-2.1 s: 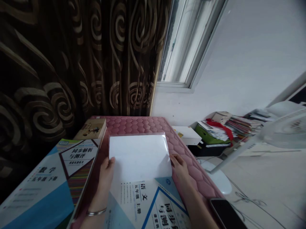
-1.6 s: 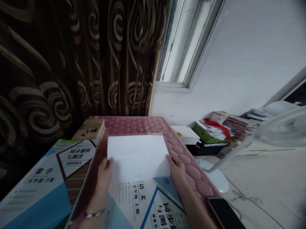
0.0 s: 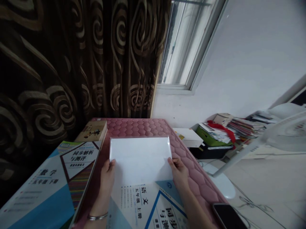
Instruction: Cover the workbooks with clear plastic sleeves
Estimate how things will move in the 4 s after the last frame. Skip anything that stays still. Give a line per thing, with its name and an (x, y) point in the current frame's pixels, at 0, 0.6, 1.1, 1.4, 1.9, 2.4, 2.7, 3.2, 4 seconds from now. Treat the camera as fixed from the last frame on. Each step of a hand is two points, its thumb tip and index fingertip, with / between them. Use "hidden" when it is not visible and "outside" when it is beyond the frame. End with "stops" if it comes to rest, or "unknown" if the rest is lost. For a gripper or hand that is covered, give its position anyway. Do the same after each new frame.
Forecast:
left hand: (116, 161)/(116, 163) (116, 160)/(117, 163) (116, 161)/(115, 166) (115, 160)/(114, 165) (115, 160)/(115, 165) (116, 160)/(116, 164) (117, 164)/(113, 162) (129, 167)/(130, 158) (135, 162)/(131, 153)
right hand: (169, 158)/(170, 165) (170, 159)/(171, 163) (170, 159)/(171, 164) (170, 159)/(171, 164) (171, 159)/(172, 163) (168, 157)/(169, 162) (164, 156)/(165, 159) (162, 156)/(164, 158) (144, 171)/(144, 161)

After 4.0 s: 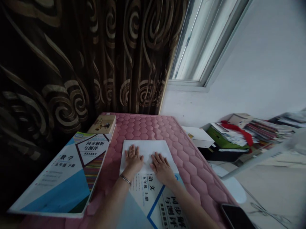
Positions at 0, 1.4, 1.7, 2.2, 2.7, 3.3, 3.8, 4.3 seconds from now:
left hand: (142, 155)/(138, 146) (130, 146)/(125, 139) (127, 156)/(125, 149) (126, 159)/(125, 151) (127, 159)/(125, 151) (127, 160)/(125, 153) (142, 158)/(146, 151) (169, 162)/(168, 152)
right hand: (151, 164)/(151, 156) (156, 144)/(162, 140) (156, 144)/(162, 141) (124, 148)/(131, 143) (124, 146)/(129, 142) (130, 144)/(133, 141) (169, 157)/(165, 155) (166, 144)/(169, 144)

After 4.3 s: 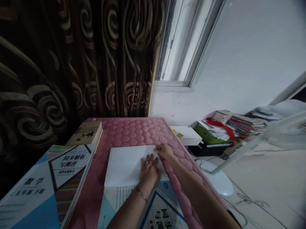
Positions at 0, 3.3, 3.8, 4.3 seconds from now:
Chinese workbook in clear plastic sleeve: (135, 184) (149, 188) (145, 199) (137, 201)
left hand: (158, 169)/(157, 158) (125, 148)/(122, 146) (92, 202)/(92, 194) (92, 191)/(90, 183)
right hand: (155, 149)/(159, 149) (197, 205)/(195, 208) (162, 149)/(160, 147) (149, 158)/(148, 150)

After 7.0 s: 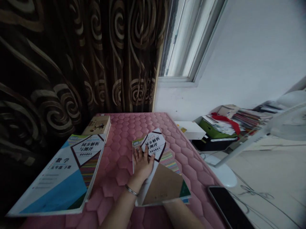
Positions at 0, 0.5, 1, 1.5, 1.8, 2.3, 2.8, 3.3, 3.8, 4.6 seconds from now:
Chinese workbook in clear plastic sleeve: (156, 169) (157, 169) (148, 167) (142, 169) stops
left hand: (152, 155)/(145, 147) (144, 157)/(141, 150) (125, 152)/(126, 148) (122, 157)/(123, 151) (130, 159)/(127, 151) (131, 161)/(128, 151) (159, 202)/(160, 180) (167, 213)/(170, 189) (163, 216)/(166, 191) (133, 216)/(133, 189)

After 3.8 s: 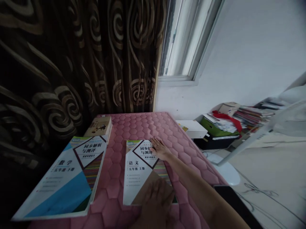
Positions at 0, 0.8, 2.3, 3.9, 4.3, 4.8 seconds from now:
Chinese workbook in clear plastic sleeve: (146, 170) (146, 170) (146, 170) (146, 170) (147, 170) (154, 164)
left hand: (168, 217)/(171, 190) (137, 217)/(136, 190) (137, 212)/(136, 189) (135, 170)/(134, 158) (135, 171)/(134, 158) (138, 165)/(137, 159)
right hand: (149, 147)/(150, 140) (123, 178)/(122, 162) (144, 188)/(143, 170) (158, 162)/(160, 167) (159, 164)/(158, 166) (156, 148)/(156, 151)

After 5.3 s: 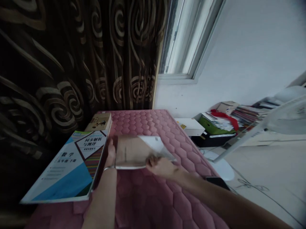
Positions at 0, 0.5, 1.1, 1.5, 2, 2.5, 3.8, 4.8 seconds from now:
Chinese workbook in clear plastic sleeve: (142, 152) (145, 158) (144, 159) (144, 159) (144, 159) (144, 159) (145, 159) (147, 182)
right hand: (152, 164)/(148, 161) (151, 176)/(146, 172) (140, 149)/(142, 142) (157, 147)/(159, 140) (170, 180)/(165, 168) (173, 173)/(166, 169) unknown

